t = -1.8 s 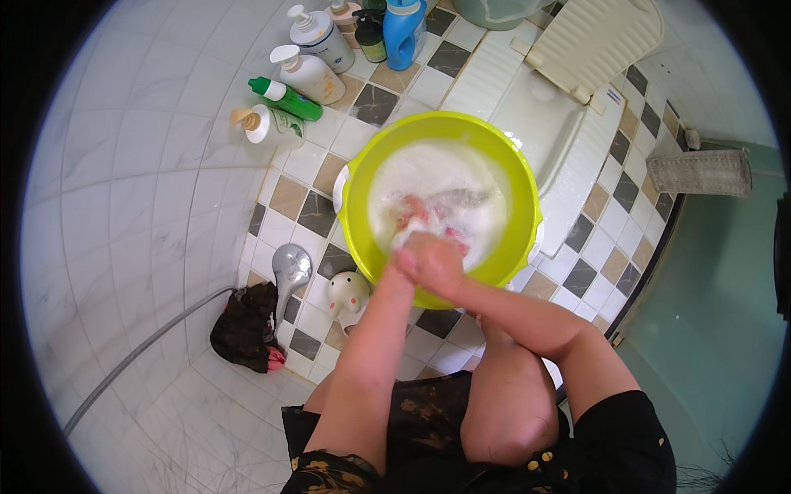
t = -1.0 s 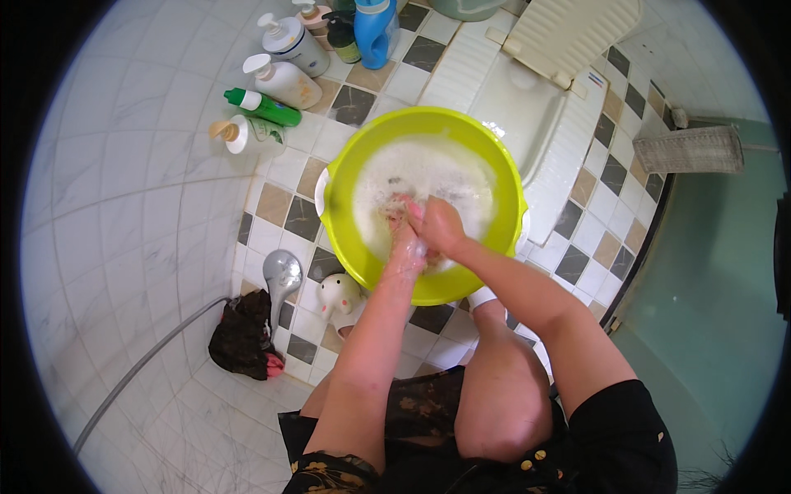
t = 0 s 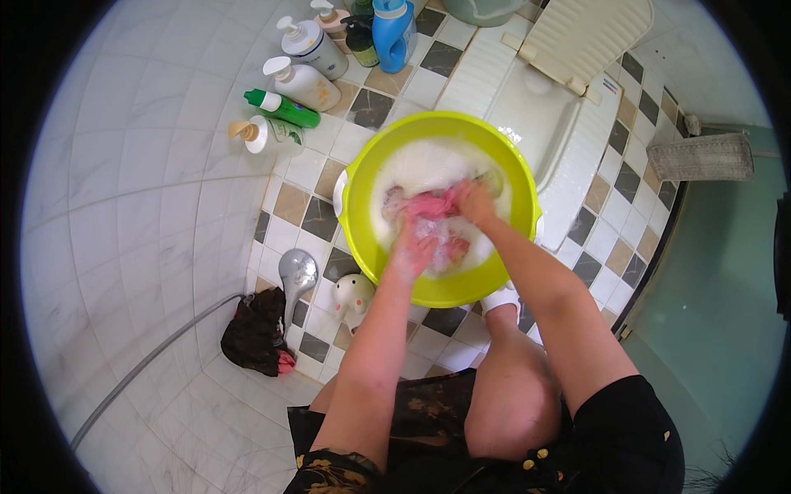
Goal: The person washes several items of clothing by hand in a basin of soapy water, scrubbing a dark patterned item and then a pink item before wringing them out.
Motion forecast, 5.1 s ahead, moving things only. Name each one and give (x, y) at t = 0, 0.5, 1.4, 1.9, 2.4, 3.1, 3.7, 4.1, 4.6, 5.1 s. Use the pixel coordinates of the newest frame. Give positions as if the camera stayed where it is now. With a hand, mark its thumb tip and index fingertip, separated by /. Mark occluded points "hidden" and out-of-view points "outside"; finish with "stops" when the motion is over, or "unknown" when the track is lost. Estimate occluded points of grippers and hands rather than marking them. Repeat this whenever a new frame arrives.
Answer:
pink garment: (435, 210) (433, 232) (439, 208) (449, 231) (443, 237) (428, 207) (427, 226) (400, 213) (434, 207) (422, 234)
left hand: (399, 214)/(415, 215) (410, 213)/(428, 209) (409, 210)/(427, 214) (434, 212)/(438, 214) (416, 212)/(453, 212) (390, 207)/(385, 209) (403, 214)/(397, 205) (389, 207)/(409, 207) (400, 210)/(410, 210) (417, 221)/(420, 216)
right hand: (454, 191)/(455, 190) (432, 201)/(438, 201) (454, 193)/(457, 195) (433, 201)/(441, 203) (439, 228)/(434, 209) (448, 178)/(457, 175) (418, 203)/(428, 204) (401, 254)/(399, 246) (466, 179)/(471, 183) (421, 219)/(423, 220)

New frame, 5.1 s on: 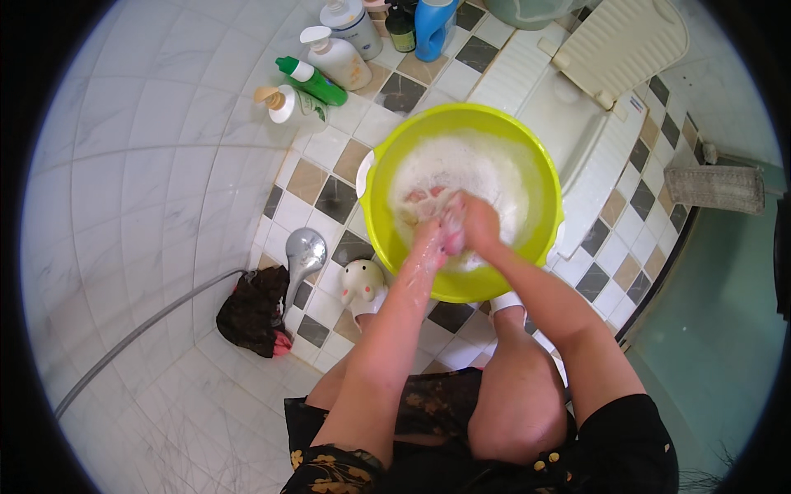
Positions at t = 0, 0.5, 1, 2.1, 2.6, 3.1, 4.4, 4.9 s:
pink garment: (447, 225) (452, 187) (479, 232) (460, 188) (421, 207) (443, 205) (468, 202) (468, 231)
left hand: (444, 211)/(447, 206) (439, 197)/(448, 199) (482, 208)/(480, 199) (441, 202)/(424, 193) (430, 200)/(439, 197) (438, 203)/(460, 210) (443, 207)/(450, 211) (459, 208)/(464, 203)
right hand: (450, 209)/(451, 211) (477, 202)/(478, 202) (482, 191)/(479, 193) (501, 184)/(509, 166) (410, 258)/(416, 241) (447, 232)/(452, 220) (485, 192)/(488, 186) (470, 200)/(474, 195)

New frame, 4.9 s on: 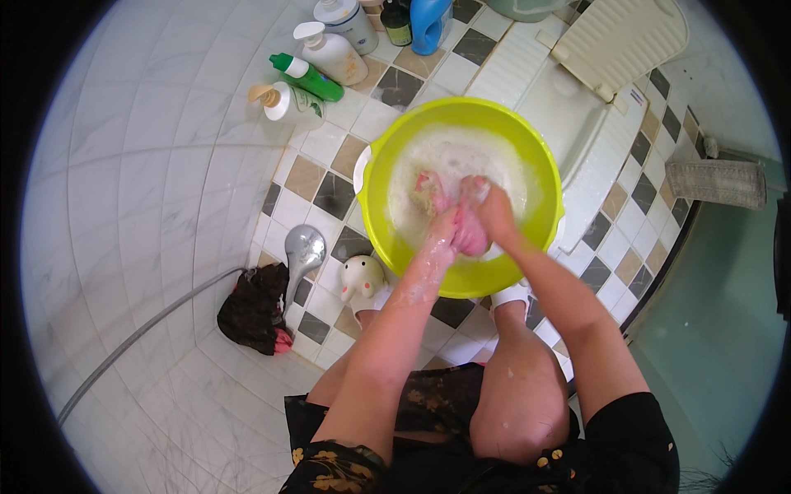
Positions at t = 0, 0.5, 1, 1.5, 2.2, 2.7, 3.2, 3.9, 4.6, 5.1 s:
pink garment: (466, 226) (435, 213) (439, 194) (476, 194) (441, 221) (448, 182) (465, 215) (449, 233) (431, 221) (457, 192)
left hand: (457, 202)/(461, 197) (432, 195)/(441, 186) (437, 197)/(455, 204) (494, 209)/(481, 199) (438, 181)/(457, 185) (436, 183)/(432, 188) (454, 190)/(458, 183) (444, 195)/(458, 187) (429, 189)/(459, 195) (411, 169)/(411, 168)
right hand: (468, 194)/(472, 189) (418, 242)/(421, 230) (465, 199)/(468, 199) (495, 180)/(497, 177) (421, 273)/(423, 251) (473, 184)/(476, 179) (460, 183)/(467, 185) (438, 213)/(440, 207) (416, 248)/(424, 237) (486, 198)/(483, 178)

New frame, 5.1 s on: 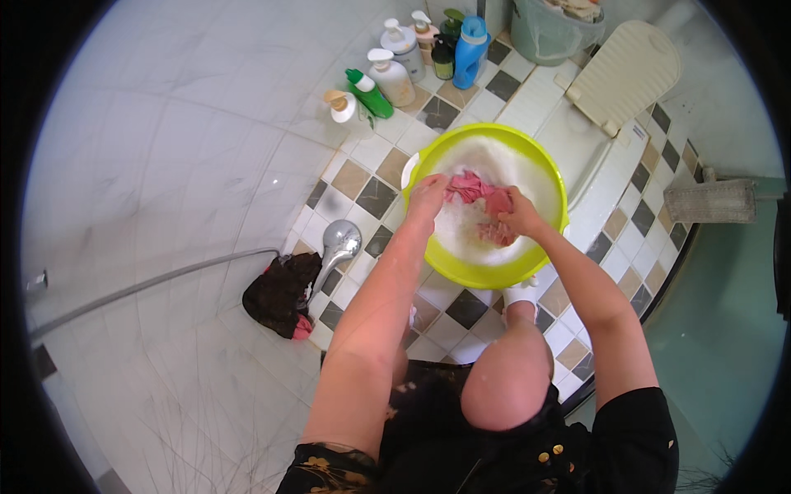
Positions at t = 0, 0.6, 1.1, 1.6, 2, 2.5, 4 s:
pink garment: (480, 200) (488, 139) (464, 216) (492, 199) (446, 224) (505, 207) (527, 226)
left hand: (445, 175)/(443, 176) (473, 195)/(453, 126) (494, 202)/(495, 173) (501, 215)/(489, 182) (461, 193)/(458, 159) (518, 212)/(514, 180) (494, 217)/(485, 177)
right hand: (502, 209)/(502, 191) (511, 118)/(506, 70) (538, 175)/(451, 176) (533, 209)/(524, 189) (532, 217)/(464, 195) (540, 194)/(529, 178) (525, 248)/(525, 245)

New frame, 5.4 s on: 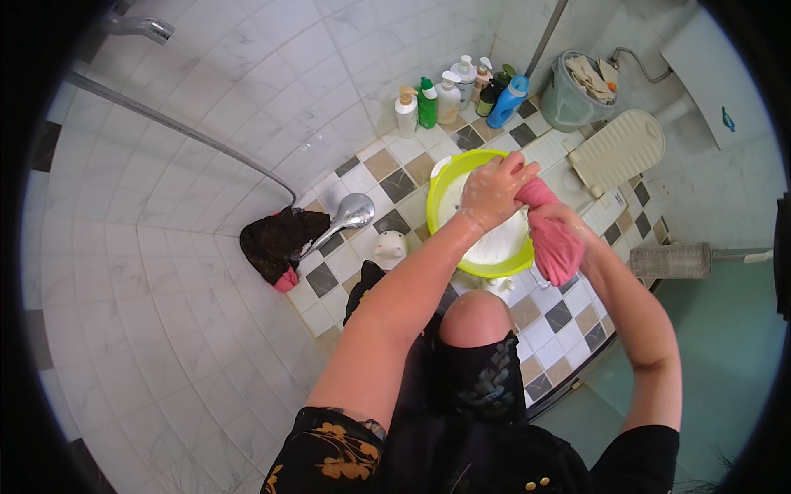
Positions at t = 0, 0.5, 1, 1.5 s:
pink garment: (550, 228) (532, 148) (543, 198) (490, 145)
left hand: (526, 199)/(535, 173) (546, 191)/(547, 198) (529, 203)/(523, 192) (476, 177)/(467, 161)
right hand: (535, 212)/(536, 218) (568, 193)/(538, 166) (547, 201)/(552, 190) (518, 242)/(529, 222)

